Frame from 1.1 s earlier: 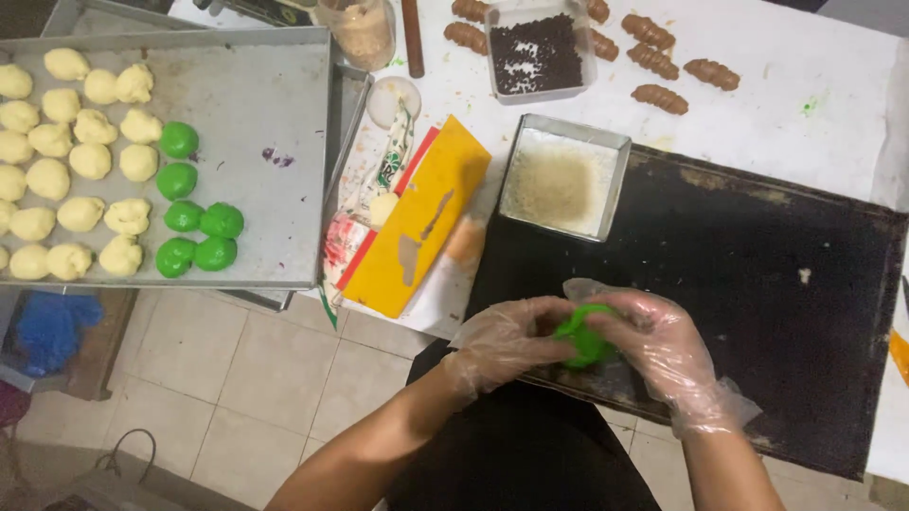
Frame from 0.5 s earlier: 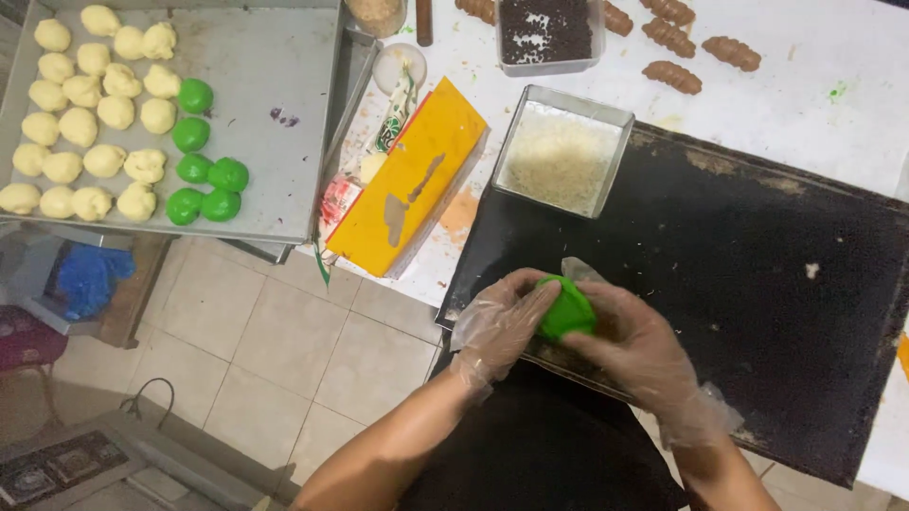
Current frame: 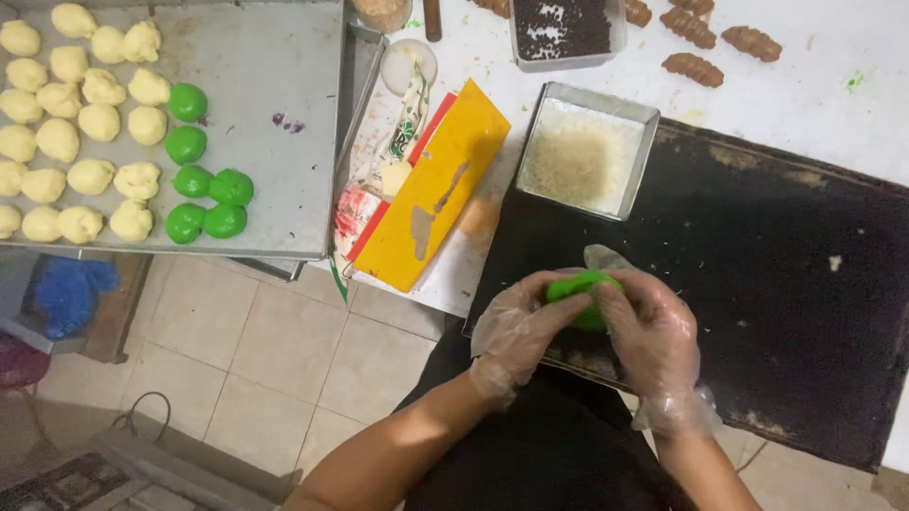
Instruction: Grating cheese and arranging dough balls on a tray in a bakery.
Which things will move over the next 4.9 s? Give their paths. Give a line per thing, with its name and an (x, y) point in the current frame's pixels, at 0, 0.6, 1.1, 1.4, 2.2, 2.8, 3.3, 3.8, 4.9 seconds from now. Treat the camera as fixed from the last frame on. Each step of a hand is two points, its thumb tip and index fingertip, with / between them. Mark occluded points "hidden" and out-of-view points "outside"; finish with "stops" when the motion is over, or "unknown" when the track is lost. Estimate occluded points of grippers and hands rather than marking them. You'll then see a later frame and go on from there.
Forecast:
flattened green dough piece: (584, 297) (601, 325) (652, 327) (588, 307) (501, 309) (604, 338) (438, 366) (277, 292) (250, 277)
white piping bag with green and red print: (376, 170) (376, 170) (376, 170) (376, 170) (376, 170) (376, 170) (376, 170) (376, 170) (376, 52)
left hand: (599, 298)/(589, 279) (605, 317)/(615, 307) (599, 274)/(600, 282) (608, 311)/(617, 314) (547, 319)/(553, 303) (604, 317)/(603, 304) (414, 379)/(437, 332) (261, 280)/(301, 273) (281, 268)/(286, 262)
right hand: (598, 286)/(613, 267) (605, 302)/(597, 280) (663, 319)/(665, 284) (582, 289)/(585, 264) (701, 308)/(695, 327) outside (680, 259)/(649, 229) (405, 59)/(442, 77) (423, 7)/(437, 33)

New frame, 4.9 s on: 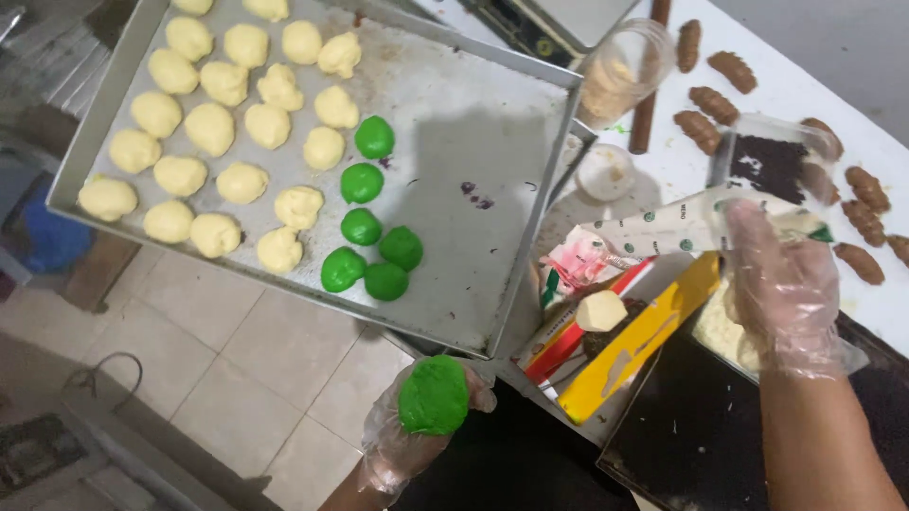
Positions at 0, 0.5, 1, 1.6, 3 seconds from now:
flattened green dough piece: (433, 396) (447, 378) (521, 449) (640, 496) (712, 510)
white piping bag with green and red print: (679, 227) (850, 457) outside outside outside
left hand: (469, 394)/(480, 392) (453, 371)/(480, 361) (534, 437)/(549, 438) (638, 486)/(644, 472) (664, 459)/(683, 453)

